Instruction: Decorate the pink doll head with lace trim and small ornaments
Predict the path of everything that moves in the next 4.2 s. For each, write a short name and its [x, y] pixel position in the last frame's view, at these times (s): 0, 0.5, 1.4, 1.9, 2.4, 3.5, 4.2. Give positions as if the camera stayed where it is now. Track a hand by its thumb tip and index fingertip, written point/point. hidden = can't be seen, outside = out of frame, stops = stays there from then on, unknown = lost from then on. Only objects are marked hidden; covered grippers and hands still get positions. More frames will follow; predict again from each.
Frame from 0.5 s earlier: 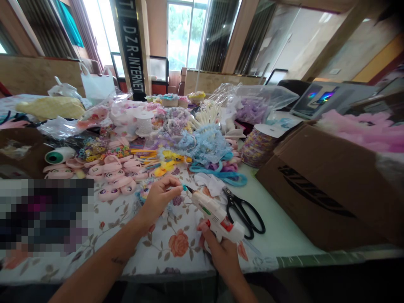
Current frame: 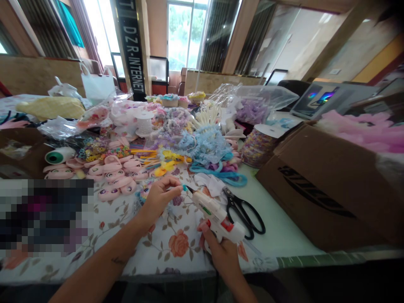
white hot glue gun: [217, 215] [217, 216] [267, 206] [275, 189] [277, 194] stops
pink doll head with blue lace trim: [143, 195] [143, 195] [143, 195] [143, 195] [146, 197] [166, 178] [171, 178]
small teal ornament: [185, 188] [185, 187] [183, 185] [135, 179] hidden hidden hidden
left hand: [183, 186]/[181, 189] [183, 186]/[181, 189] [180, 184]/[178, 185] [135, 180]/[131, 180] [138, 190]/[135, 189] [160, 185]/[160, 186] [168, 187]/[167, 188]
right hand: [203, 222]/[202, 238] [204, 222]/[202, 238] [248, 206]/[245, 210] [265, 198]/[268, 203] [163, 204]/[172, 188] unknown

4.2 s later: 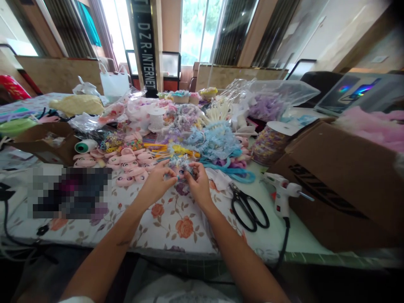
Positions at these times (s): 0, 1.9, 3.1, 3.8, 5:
left hand: [177, 178]/[177, 178] [180, 172]/[181, 173] stops

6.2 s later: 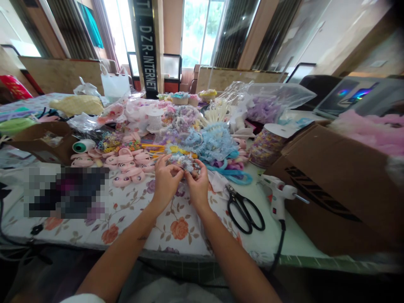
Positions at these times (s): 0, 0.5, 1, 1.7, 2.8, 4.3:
pink doll head with blue lace trim: [182, 164] [182, 165] [176, 168] [173, 171] [171, 169] [147, 182]
left hand: [180, 169]/[182, 172] [180, 170]/[182, 173] [165, 158]/[160, 151] [171, 171]/[170, 157] [171, 172]/[167, 157] [185, 176]/[186, 173]
right hand: [186, 170]/[195, 159] [185, 171]/[193, 162] [187, 169]/[194, 162] [182, 173]/[188, 162] [179, 173]/[181, 175] [194, 177]/[196, 179]

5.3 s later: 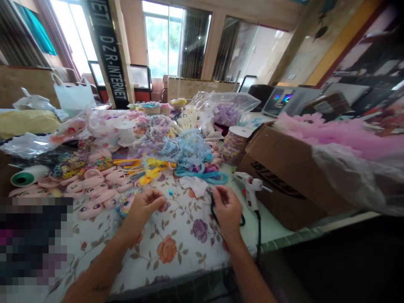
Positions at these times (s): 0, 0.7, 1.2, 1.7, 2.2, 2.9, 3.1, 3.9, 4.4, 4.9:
white hot glue gun: [250, 186] [261, 187] [193, 216] [192, 217] [193, 217] [222, 198] [252, 180] [243, 182] stops
left hand: [166, 195]/[164, 201] [162, 193]/[162, 195] [158, 192]/[156, 196] [160, 193]/[158, 198] [160, 194]/[159, 198] [159, 192]/[156, 195] [159, 193]/[156, 196] [151, 187]/[148, 188] [151, 187]/[149, 188] [123, 177]/[121, 179]
right hand: [216, 189]/[214, 187] [242, 194]/[241, 198] [182, 227]/[179, 226] [180, 227]/[181, 238] [180, 226]/[182, 239] [209, 203]/[207, 206] [242, 186]/[241, 189] [209, 198]/[205, 200] [170, 195]/[170, 195] [172, 192]/[173, 192]

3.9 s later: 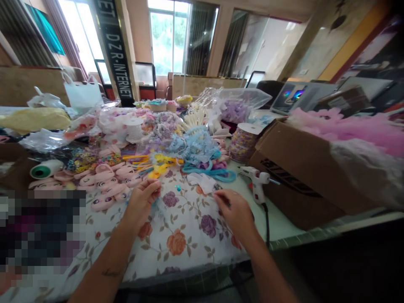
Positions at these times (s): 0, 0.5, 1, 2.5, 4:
left hand: [162, 182]/[158, 184] [162, 182]/[159, 183] [135, 172]/[133, 174] [165, 182]/[163, 184] [170, 186]/[169, 187]
right hand: [219, 195]/[214, 197] [178, 192]/[178, 191] [180, 189]/[181, 189] [181, 182]/[184, 181] [175, 187]/[176, 186]

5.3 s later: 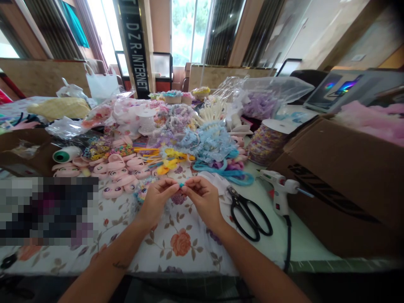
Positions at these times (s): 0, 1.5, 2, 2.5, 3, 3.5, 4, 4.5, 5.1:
small teal ornament: [181, 184] [183, 185] [182, 186] [178, 182] [170, 176] [179, 183] [182, 184] stops
left hand: [179, 185]/[179, 186] [181, 185]/[182, 187] [181, 187]/[181, 187] [176, 181]/[175, 182] [169, 176]/[169, 179] [178, 183]/[177, 184] [180, 185]/[181, 184] [181, 186]/[180, 188] [181, 186]/[180, 189]
right hand: [182, 186]/[187, 184] [183, 187]/[188, 185] [183, 188]/[186, 184] [184, 184]/[183, 184] [203, 170]/[203, 171] [180, 185]/[180, 186] [183, 183]/[184, 187] [181, 186]/[183, 188] [181, 186]/[183, 189]

